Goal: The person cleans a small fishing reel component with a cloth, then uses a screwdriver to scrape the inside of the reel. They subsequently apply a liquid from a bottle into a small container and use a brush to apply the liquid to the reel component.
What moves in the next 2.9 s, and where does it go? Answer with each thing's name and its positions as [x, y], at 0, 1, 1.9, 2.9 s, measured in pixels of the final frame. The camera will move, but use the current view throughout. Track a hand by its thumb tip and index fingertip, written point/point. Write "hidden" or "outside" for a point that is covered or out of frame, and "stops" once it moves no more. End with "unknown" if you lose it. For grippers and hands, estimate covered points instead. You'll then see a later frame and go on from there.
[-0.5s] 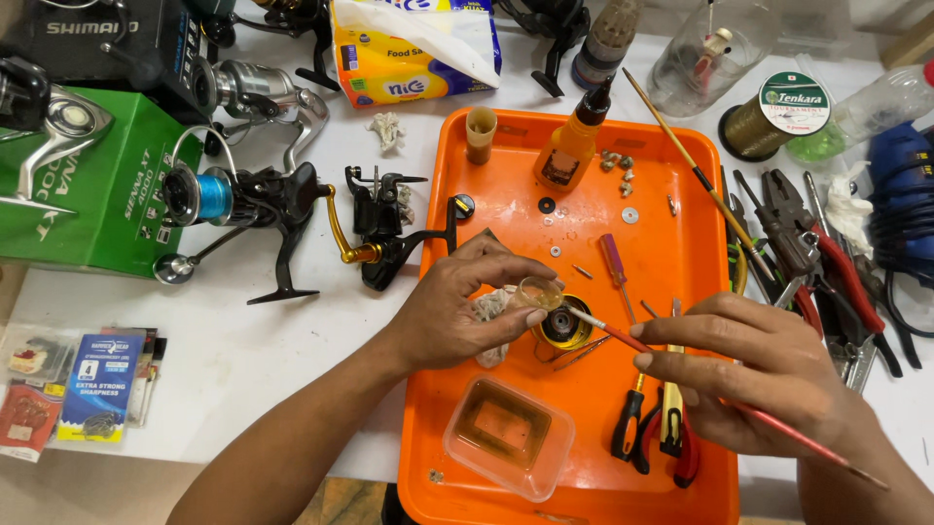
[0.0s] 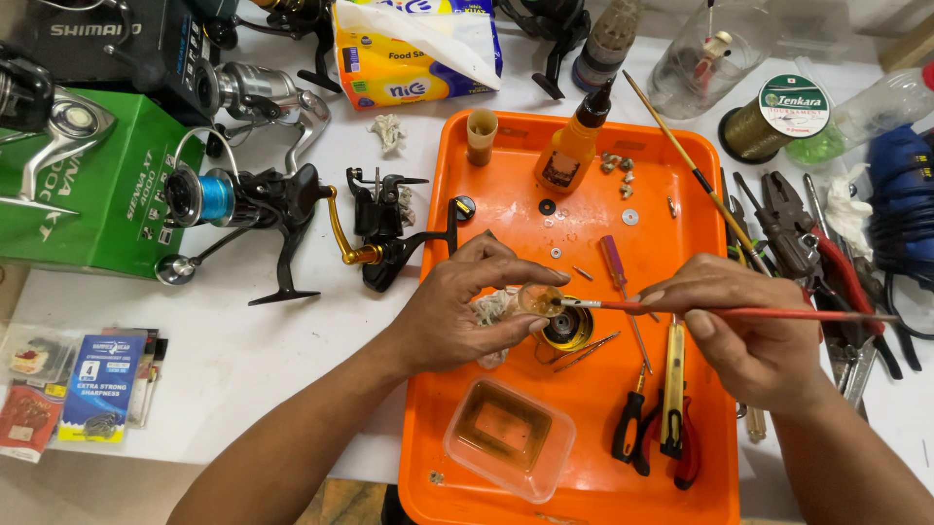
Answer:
red-handled paintbrush: [727, 311] [693, 280] [712, 284] [747, 282]
small clear round cup: [540, 300] [543, 303] [530, 284] [541, 299]
left hand: [540, 324]/[560, 280] [544, 328]/[561, 283] [534, 304]/[543, 269] [542, 319]/[552, 282]
right hand: [692, 316]/[653, 305] [683, 282]/[644, 278] [697, 290]/[669, 280] [729, 282]/[695, 278]

